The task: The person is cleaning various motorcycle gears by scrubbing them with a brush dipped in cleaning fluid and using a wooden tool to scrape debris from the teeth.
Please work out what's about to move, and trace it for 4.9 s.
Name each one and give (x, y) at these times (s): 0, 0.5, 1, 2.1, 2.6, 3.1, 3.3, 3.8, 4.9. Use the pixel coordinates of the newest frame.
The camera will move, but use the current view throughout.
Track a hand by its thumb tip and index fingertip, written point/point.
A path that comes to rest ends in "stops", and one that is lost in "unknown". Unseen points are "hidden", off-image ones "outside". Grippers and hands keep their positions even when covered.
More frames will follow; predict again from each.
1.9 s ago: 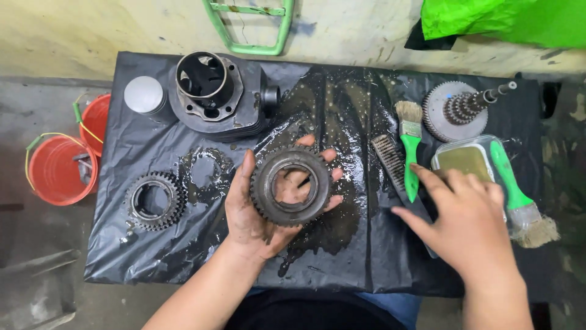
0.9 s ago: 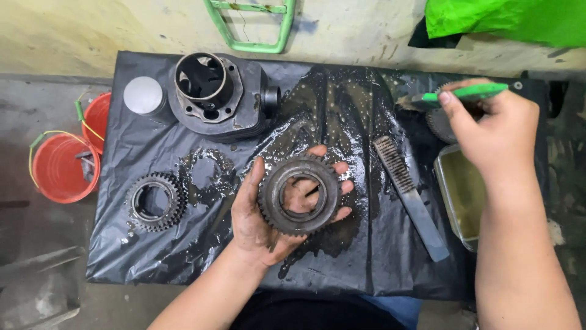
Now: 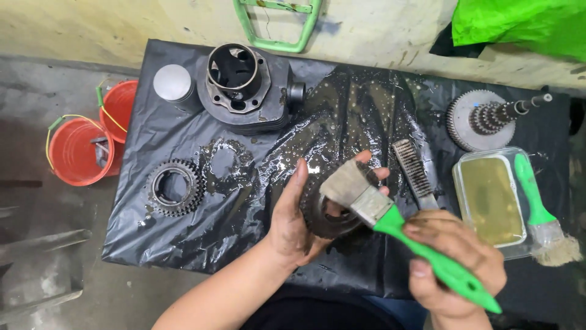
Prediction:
dark metal ring gear: (331, 204) (328, 194) (324, 194) (333, 180) (336, 178) (310, 178) (310, 181) (307, 186) (315, 192)
small green-handled paintbrush: (401, 231) (394, 258) (427, 235) (455, 153) (446, 170) stops
wooden wire brush: (425, 196) (425, 196) (425, 196) (425, 196) (425, 196) (428, 202) (431, 201) (455, 187) (433, 187)
left hand: (300, 160)/(369, 158) (290, 157)/(355, 150) (285, 154)/(353, 149) (334, 172)/(352, 149) (342, 187)/(354, 149) (285, 153)/(321, 132) (283, 156)/(322, 135) (280, 160)/(320, 141) (293, 163)/(329, 150)
right hand: (414, 259)/(414, 231) (410, 282)/(397, 262) (440, 256)/(434, 239) (455, 171)/(460, 152) (436, 204)/(457, 173) (422, 222)/(447, 216) (430, 220)/(449, 218) (479, 216)/(476, 210) (450, 214)/(447, 200)

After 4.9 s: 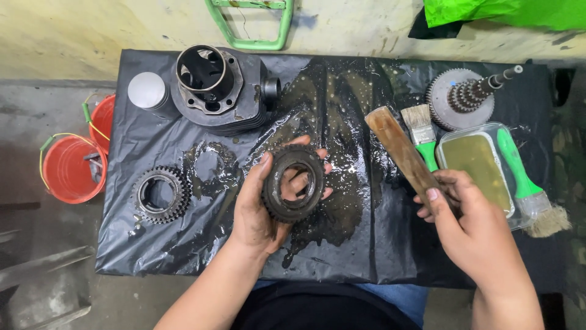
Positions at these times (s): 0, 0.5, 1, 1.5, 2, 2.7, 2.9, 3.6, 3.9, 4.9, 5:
dark metal ring gear: (294, 183) (321, 188) (341, 195) (337, 189) (330, 194) (333, 196) (329, 195) (317, 204) (311, 206) stops
wooden wire brush: (413, 168) (422, 139) (408, 134) (431, 125) (481, 100) (532, 109) (537, 130) (523, 169) (483, 169) (468, 160) (474, 166)
left hand: (267, 157)/(306, 141) (339, 196)/(336, 161) (363, 205)/(348, 176) (355, 192)/(346, 175) (346, 199)/(342, 183) (347, 202)/(346, 187) (342, 201)/(342, 185) (324, 203)/(328, 191) (315, 202)/(321, 192) stops
right hand: (433, 194)/(430, 180) (437, 188)/(435, 148) (418, 181)/(416, 138) (437, 171)/(439, 129) (487, 139)/(502, 105) (522, 154)/(536, 121) (528, 174)/(540, 141) (550, 215)/(543, 189) (516, 208)/(504, 184) (474, 194)/(478, 167) (481, 202)/(484, 175)

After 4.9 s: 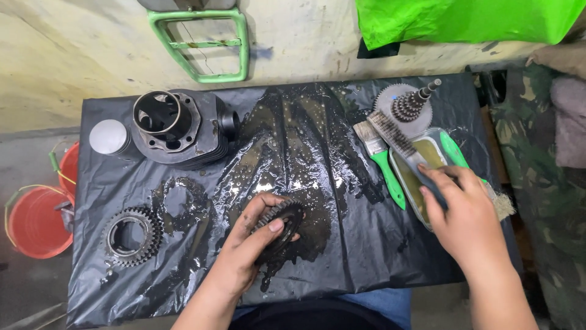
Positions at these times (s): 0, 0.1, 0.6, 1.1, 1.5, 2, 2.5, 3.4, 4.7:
dark metal ring gear: (277, 226) (277, 226) (277, 229) (276, 233) (268, 230) (259, 223) (271, 223) (273, 225) (285, 212)
wooden wire brush: (415, 162) (420, 167) (452, 197) (414, 200) (373, 207) (359, 220) (308, 215) (309, 196) (301, 196)
left hand: (280, 221)/(283, 211) (279, 221)/(282, 211) (277, 222)/(280, 210) (272, 221)/(278, 212) (250, 208)/(269, 204) (214, 194)/(282, 196) (236, 199)/(263, 198) (235, 255)/(273, 195) (257, 201)/(285, 189)
right hand: (425, 192)/(424, 167) (431, 199)/(429, 174) (471, 232)/(468, 204) (448, 228)/(433, 210) (403, 236)/(388, 217) (382, 235)/(373, 222) (330, 239)/(319, 207) (326, 198)/(317, 178) (307, 196)/(317, 162)

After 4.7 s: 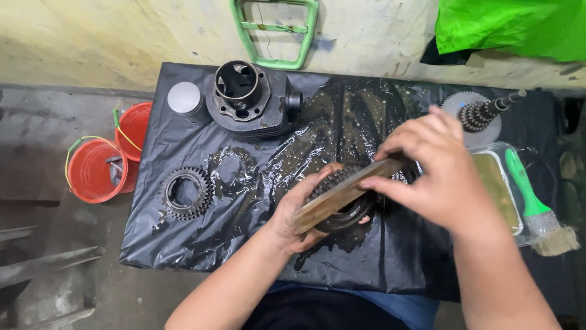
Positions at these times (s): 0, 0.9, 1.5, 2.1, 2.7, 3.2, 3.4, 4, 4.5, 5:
dark metal ring gear: (341, 198) (339, 192) (337, 192) (342, 186) (338, 186) (332, 186) (331, 187) (329, 184) stops
wooden wire brush: (361, 185) (368, 164) (394, 142) (354, 175) (400, 137) (390, 144) (348, 181) (399, 136) (395, 141) (386, 138)
left hand: (316, 182)/(344, 176) (325, 158)/(347, 163) (324, 158)/(358, 166) (333, 157)/(350, 165) (309, 175)/(343, 166) (319, 162)/(343, 165) (326, 160)/(345, 165) (319, 158)/(337, 165) (322, 158)/(339, 168) (306, 140)/(358, 148)
right hand: (368, 186)/(384, 154) (374, 168)/(388, 135) (400, 146)/(419, 114) (365, 176)/(377, 141) (405, 142)/(423, 112) (395, 148)/(415, 117) (362, 179)/(373, 145) (406, 142)/(423, 111) (399, 145)/(424, 116) (399, 129)/(415, 117)

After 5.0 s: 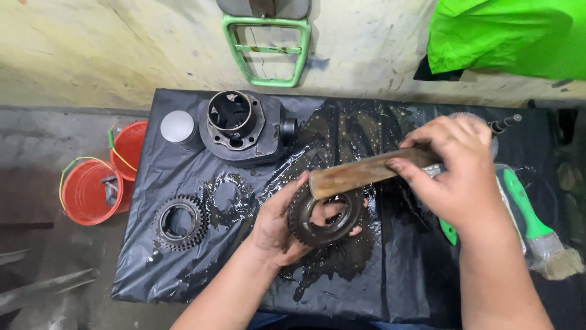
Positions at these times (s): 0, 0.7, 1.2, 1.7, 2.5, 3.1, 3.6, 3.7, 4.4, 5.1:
dark metal ring gear: (326, 213) (312, 177) (315, 154) (322, 143) (327, 146) (335, 155) (336, 158) (334, 157) (333, 156) (336, 161)
wooden wire brush: (380, 168) (400, 122) (406, 120) (380, 143) (361, 161) (367, 174) (397, 157) (412, 149) (399, 153) (370, 174)
left hand: (300, 172)/(352, 179) (270, 142)/(328, 145) (271, 119)/(328, 119) (279, 112)/(322, 113) (299, 117)/(325, 121) (316, 134)/(331, 121) (317, 137)/(337, 125) (316, 134)/(335, 121) (312, 135)/(336, 125) (308, 142)/(321, 139)
right hand: (393, 159)/(408, 147) (409, 134)/(378, 118) (435, 112)/(384, 103) (387, 159)/(377, 123) (354, 182)/(342, 146) (346, 178)/(370, 167) (371, 164)/(396, 155) (385, 154)/(409, 147) (373, 158)/(395, 151) (346, 180)/(367, 171)

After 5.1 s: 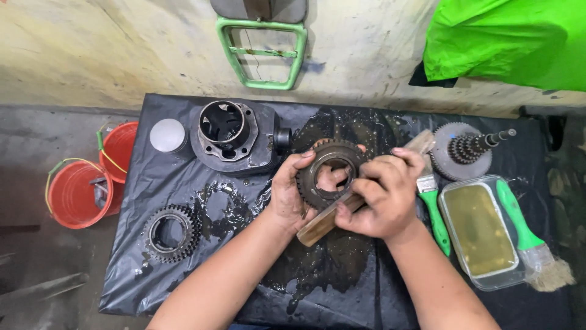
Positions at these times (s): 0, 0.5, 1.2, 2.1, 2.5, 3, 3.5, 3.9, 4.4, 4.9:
wooden wire brush: (366, 188) (386, 175) (367, 188) (373, 182) (369, 188) (394, 172) (406, 164) (402, 166) (392, 175) (367, 150)
left hand: (303, 154)/(316, 152) (307, 156)/(324, 164) (303, 156)/(320, 149) (305, 150)/(328, 140) (301, 151)/(324, 147) (303, 151)/(325, 168) (301, 159)/(313, 177) (306, 155)/(317, 172) (306, 150)/(327, 154) (297, 151)/(319, 140)
right hand: (342, 194)/(363, 185) (366, 179)/(385, 171) (349, 192)/(366, 184) (354, 184)/(372, 180) (351, 187)/(366, 188) (378, 172)/(393, 172) (395, 159)/(407, 162) (394, 157)/(403, 164) (408, 158)/(401, 164) (371, 160)/(376, 135)

